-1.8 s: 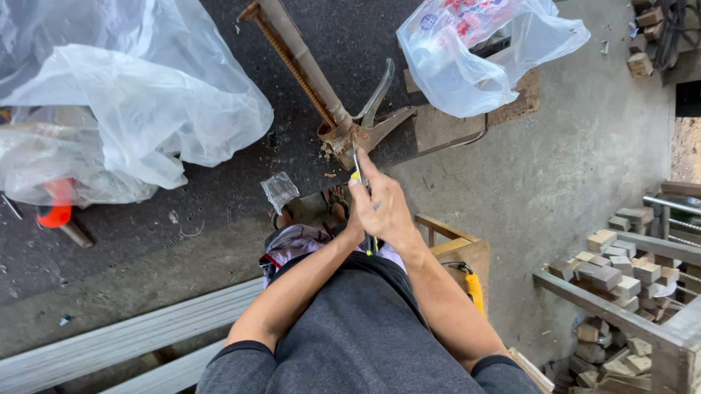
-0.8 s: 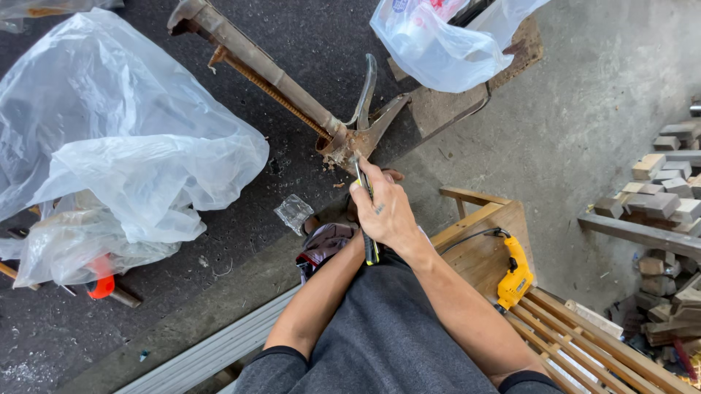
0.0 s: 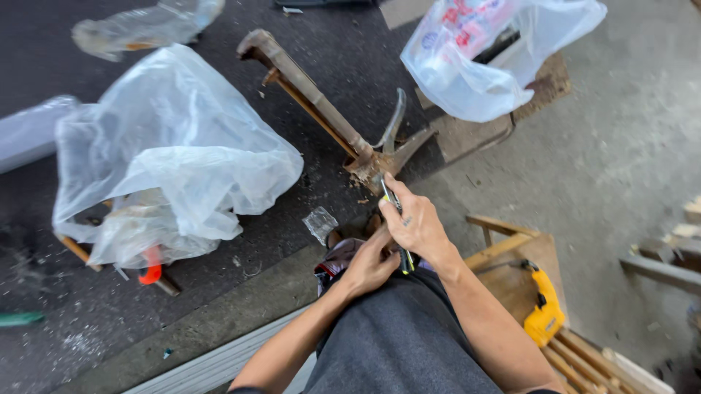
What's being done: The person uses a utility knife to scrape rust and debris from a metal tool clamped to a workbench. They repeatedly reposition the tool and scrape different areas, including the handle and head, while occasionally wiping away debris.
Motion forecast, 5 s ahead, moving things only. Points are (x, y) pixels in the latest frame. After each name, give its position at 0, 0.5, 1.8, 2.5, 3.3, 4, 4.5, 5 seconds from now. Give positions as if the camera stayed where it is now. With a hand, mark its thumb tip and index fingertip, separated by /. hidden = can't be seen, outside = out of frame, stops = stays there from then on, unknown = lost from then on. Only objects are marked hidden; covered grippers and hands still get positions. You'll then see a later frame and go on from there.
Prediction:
rusty metal caulking gun: (357, 149) (344, 141) (379, 211) stops
black and yellow utility knife: (396, 217) (401, 207) (437, 224) (439, 229) (428, 230) (444, 219) (446, 220) (452, 216)
left hand: (402, 250)/(405, 223) (316, 119)/(320, 102) (339, 225)/(337, 223) (344, 233)/(344, 232) (344, 234)/(344, 233) (346, 232)/(346, 232) (344, 235)/(344, 234) (344, 238)/(345, 232)
right hand: (385, 203)/(389, 176) (389, 199)/(387, 170) (424, 218)/(415, 193) (422, 218)/(415, 190) (412, 214)/(413, 188) (430, 218)/(421, 194) (433, 218)/(424, 194) (438, 217)/(429, 191)

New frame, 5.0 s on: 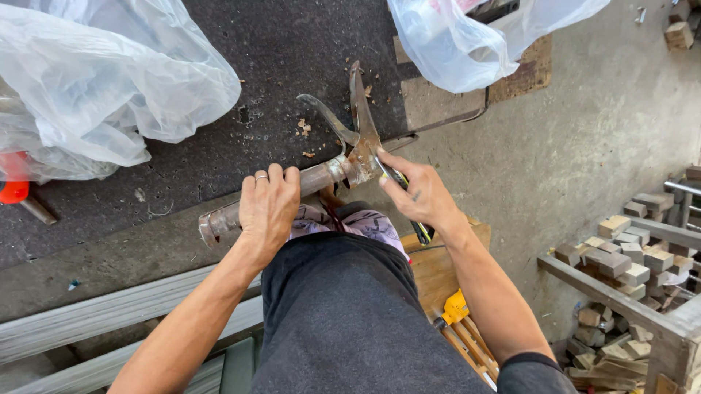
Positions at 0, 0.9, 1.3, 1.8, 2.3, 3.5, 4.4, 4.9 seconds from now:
rusty metal caulking gun: (332, 172) (322, 138) (321, 137) (321, 132) stops
black and yellow utility knife: (402, 190) (396, 188) (388, 172) (397, 163) (388, 168) (383, 179) stops
left hand: (283, 192)/(286, 186) (288, 154)/(269, 141) (277, 151)/(270, 145) (272, 145)/(272, 141) (270, 142)/(272, 143) stops
right hand: (387, 188)/(385, 159) (374, 181)/(367, 145) (374, 171)/(364, 138) (377, 166)/(371, 138) (373, 169)/(366, 136) (364, 167)/(355, 133) (367, 171)/(368, 142) (367, 168)/(369, 139)

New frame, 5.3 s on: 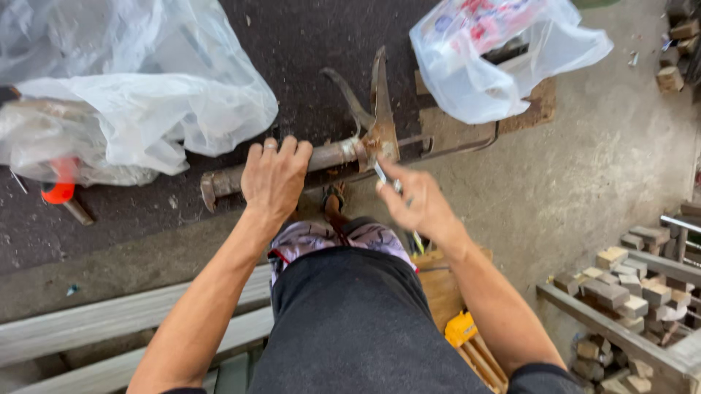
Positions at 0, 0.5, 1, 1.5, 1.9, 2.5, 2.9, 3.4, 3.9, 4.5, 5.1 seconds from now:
rusty metal caulking gun: (342, 152) (342, 152) (341, 150) (340, 153) (336, 149) (335, 146) (333, 152) stops
black and yellow utility knife: (399, 199) (397, 197) (399, 194) (390, 204) (382, 191) (380, 191) (386, 209) (384, 209) (384, 206) (387, 204) (387, 199)
right hand: (383, 193)/(382, 163) (379, 187)/(377, 154) (383, 186)/(382, 157) (376, 188)/(374, 155) (372, 183)/(371, 150) (369, 182)/(369, 150) (375, 195)/(374, 160) (372, 193)/(368, 159) (373, 194)/(369, 163) (377, 188)/(370, 159) (378, 189)/(370, 156)

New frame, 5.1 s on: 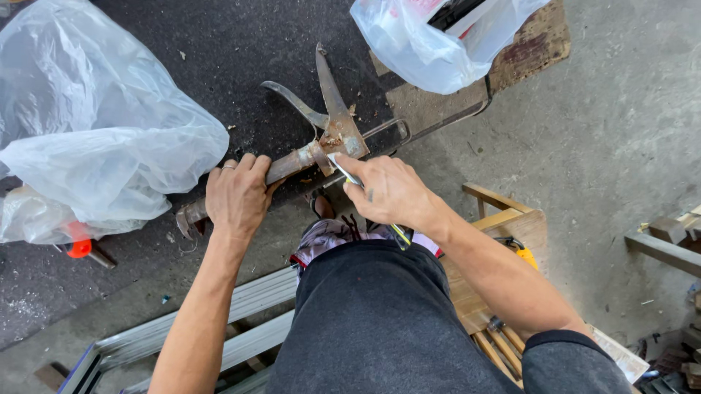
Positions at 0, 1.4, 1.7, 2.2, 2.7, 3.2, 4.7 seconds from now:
rusty metal caulking gun: (307, 156) (308, 156) (309, 155) (307, 156) (310, 154) (307, 215) (283, 120)
black and yellow utility knife: (366, 197) (359, 205) (364, 201) (367, 209) (370, 191) (481, 225) (476, 216)
left hand: (280, 181)/(261, 170) (283, 178)/(263, 168) (283, 176)/(263, 166) (281, 178)/(263, 167) (282, 179)/(266, 168) (283, 252)/(270, 232) (380, 187)/(368, 176)
right hand: (352, 190)/(342, 156) (344, 187)/(341, 151) (345, 185)/(339, 147) (349, 190)/(341, 154) (355, 183)/(347, 148) (471, 202)/(479, 164) (460, 210)/(476, 165)

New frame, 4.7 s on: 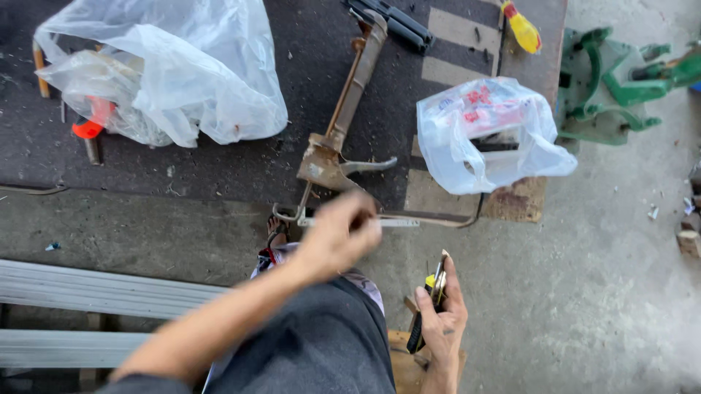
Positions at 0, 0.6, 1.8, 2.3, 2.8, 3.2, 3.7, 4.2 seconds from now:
black and yellow utility knife: (429, 302) (373, 215) (362, 200) (371, 198) (384, 194) (387, 191) (388, 180) (392, 175)
left hand: (375, 229)/(369, 217) (381, 199)/(376, 200) (380, 200)/(344, 193) (382, 197)/(345, 193) (385, 195)/(355, 195) (387, 197)/(351, 201) (384, 192)/(348, 194) (383, 191)/(343, 193)
right hand: (419, 290)/(447, 260) (361, 201)/(361, 172) (346, 187)/(347, 160) (352, 184)/(353, 160) (367, 172)/(360, 154) (368, 169)/(360, 153) (367, 159)/(359, 146) (369, 157)/(360, 146)

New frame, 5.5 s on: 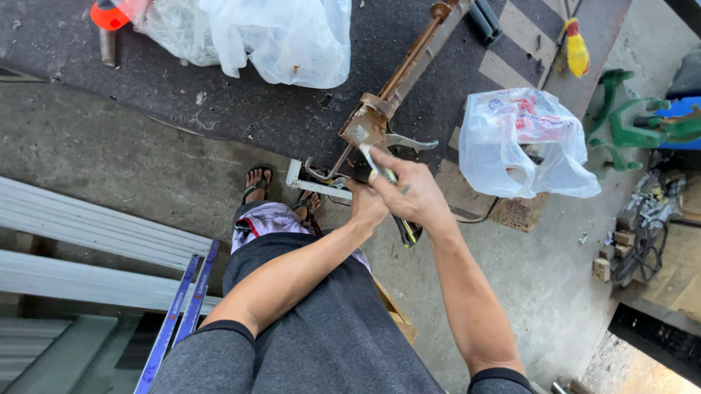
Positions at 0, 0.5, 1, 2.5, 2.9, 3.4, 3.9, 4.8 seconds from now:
black and yellow utility knife: (390, 190) (399, 171) (398, 176) (400, 179) (413, 159) (419, 146) (414, 150) (420, 147)
left hand: (406, 180)/(366, 165) (321, 193)/(307, 182) (326, 174)/(319, 169) (319, 175)/(311, 167) (319, 173)/(311, 161) (322, 165)/(315, 155) stops
right hand: (378, 170)/(380, 141) (389, 158)/(391, 129) (382, 172)/(388, 132) (384, 170)/(384, 138) (398, 165)/(386, 131) (408, 155)/(387, 126) (405, 156)/(386, 127) (407, 149)/(388, 121)

